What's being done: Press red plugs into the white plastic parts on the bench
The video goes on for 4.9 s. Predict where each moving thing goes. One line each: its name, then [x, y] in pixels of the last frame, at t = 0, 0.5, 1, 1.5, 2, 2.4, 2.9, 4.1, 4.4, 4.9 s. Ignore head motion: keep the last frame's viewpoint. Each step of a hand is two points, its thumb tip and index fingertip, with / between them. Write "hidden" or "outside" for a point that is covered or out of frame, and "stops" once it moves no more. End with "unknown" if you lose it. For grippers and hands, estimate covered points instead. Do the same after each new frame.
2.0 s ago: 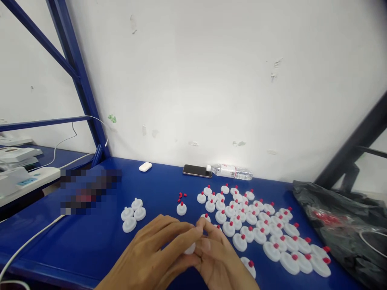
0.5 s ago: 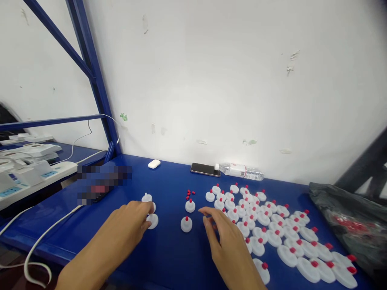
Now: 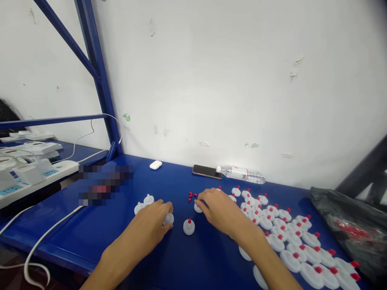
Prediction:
white plastic part: [169, 218] [179, 205] [180, 202] [181, 196] [183, 195] [186, 200] [181, 194] [185, 207] stops
white plastic part: [139, 209] [139, 209] [139, 209] [139, 209] [139, 209] [139, 209] [139, 209] [163, 197] [169, 195] [177, 199]
small red plug: hidden hidden hidden hidden hidden hidden hidden hidden [191, 189] [183, 195]
left hand: [167, 221]/[171, 218] [180, 208]/[181, 202] [185, 205]/[183, 200] [187, 199]/[185, 192] [188, 199]/[186, 188] [192, 205]/[191, 193] [185, 198]/[186, 189] unknown
right hand: [197, 199]/[199, 208] [192, 200]/[191, 202] [187, 195]/[183, 195] [186, 191]/[184, 190] [188, 191]/[180, 178] [182, 203]/[172, 191] [190, 181]/[184, 183] [198, 198]/[194, 201] [192, 189]/[189, 185] [183, 195]/[185, 191]

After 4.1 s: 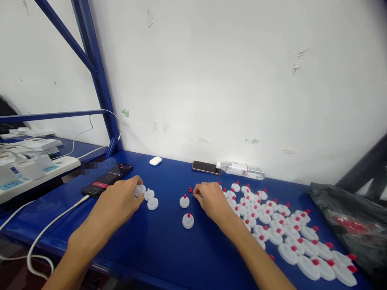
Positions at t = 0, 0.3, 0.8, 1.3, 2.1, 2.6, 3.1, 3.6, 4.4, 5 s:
white plastic part: [162, 193] [168, 190] [176, 194] [186, 194] [194, 192] [192, 200] hidden hidden [202, 207] [202, 207]
white plastic part: [152, 204] hidden hidden hidden [153, 204] [155, 202] [166, 192] [171, 190] [182, 189] [181, 187]
small red plug: hidden [190, 185] [182, 190] hidden hidden hidden hidden hidden hidden [204, 200]
right hand: [197, 193]/[193, 197] [192, 184]/[189, 181] [182, 190]/[184, 186] [187, 195]/[176, 179] [192, 185]/[190, 190] [191, 187]/[188, 190] [194, 195]/[190, 198] [194, 198]/[189, 196] [188, 183]/[185, 185] [187, 184]/[186, 182]

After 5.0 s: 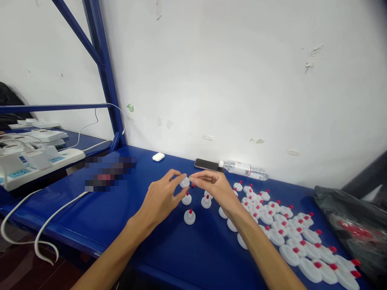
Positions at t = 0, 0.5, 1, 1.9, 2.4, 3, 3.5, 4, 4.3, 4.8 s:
white plastic part: [184, 183] [191, 182] [200, 179] [193, 181] [187, 184] [187, 184] [199, 187] [198, 201] stops
white plastic part: [152, 189] [152, 189] [152, 189] [152, 189] [152, 189] [152, 189] [160, 187] [165, 186] [166, 188] [168, 187]
left hand: [185, 186]/[187, 176] [190, 187]/[193, 179] [179, 180]/[187, 175] [184, 182]/[188, 176] [198, 190]/[194, 172] [195, 187]/[195, 173] [160, 182]/[155, 168] [168, 187]/[167, 178] [169, 187]/[169, 178] [169, 187]/[174, 173]
right hand: [191, 181]/[190, 179] [193, 186]/[183, 169] [196, 176]/[192, 172] [193, 179]/[189, 174] [184, 194]/[180, 177] [184, 190]/[182, 178] [193, 183]/[194, 189] [191, 189]/[186, 187] [192, 191]/[186, 194] [191, 195]/[186, 194]

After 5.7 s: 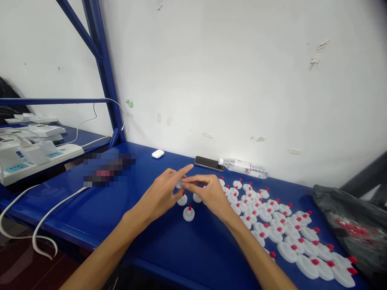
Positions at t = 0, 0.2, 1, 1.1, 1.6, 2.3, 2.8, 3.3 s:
white plastic part: [182, 199] [182, 199] [182, 199] [182, 199] [182, 199] [182, 199] [191, 202] [194, 204]
white plastic part: [180, 184] [183, 181] [192, 182] [191, 183] [194, 178] [174, 196] hidden hidden
small red plug: [184, 192] [184, 192] [184, 192] [184, 192] [184, 192] [184, 192] [193, 197] hidden
small red plug: [183, 184] hidden hidden hidden hidden [172, 191] hidden hidden
left hand: [181, 187]/[192, 166] [184, 185]/[195, 167] [196, 181]/[200, 174] [197, 181]/[199, 175] [195, 183]/[194, 169] [171, 201]/[175, 188] [197, 209]/[194, 186] [200, 183]/[199, 182]
right hand: [182, 184]/[180, 182] [183, 183]/[184, 173] [185, 188]/[179, 175] [185, 188]/[179, 175] [192, 175]/[191, 168] [216, 159]/[207, 164] [228, 153]/[204, 156] [220, 155]/[182, 160]

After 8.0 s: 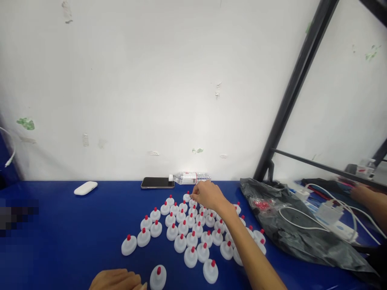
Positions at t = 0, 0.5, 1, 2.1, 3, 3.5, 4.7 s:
white plastic part: [158, 277] [158, 277] hidden [176, 264] stops
white plastic part: [143, 238] [143, 238] hidden [157, 230] stops
right hand: [193, 195]/[194, 198] [251, 183]/[233, 186] [236, 200]/[224, 198] [218, 187]/[219, 185] [219, 185]/[219, 198] [219, 187]/[220, 199] [216, 190]/[218, 187]

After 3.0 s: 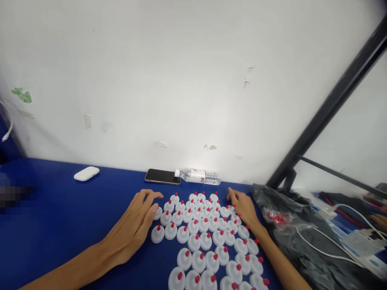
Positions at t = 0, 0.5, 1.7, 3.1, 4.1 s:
left hand: [155, 204]/[163, 196] [151, 198]/[160, 193] [152, 230]/[160, 244] [158, 222]/[158, 210] [150, 189]/[151, 184]
right hand: [230, 189]/[229, 202] [230, 191]/[230, 203] [225, 193]/[227, 189] [229, 191]/[228, 203] [224, 193]/[226, 197]

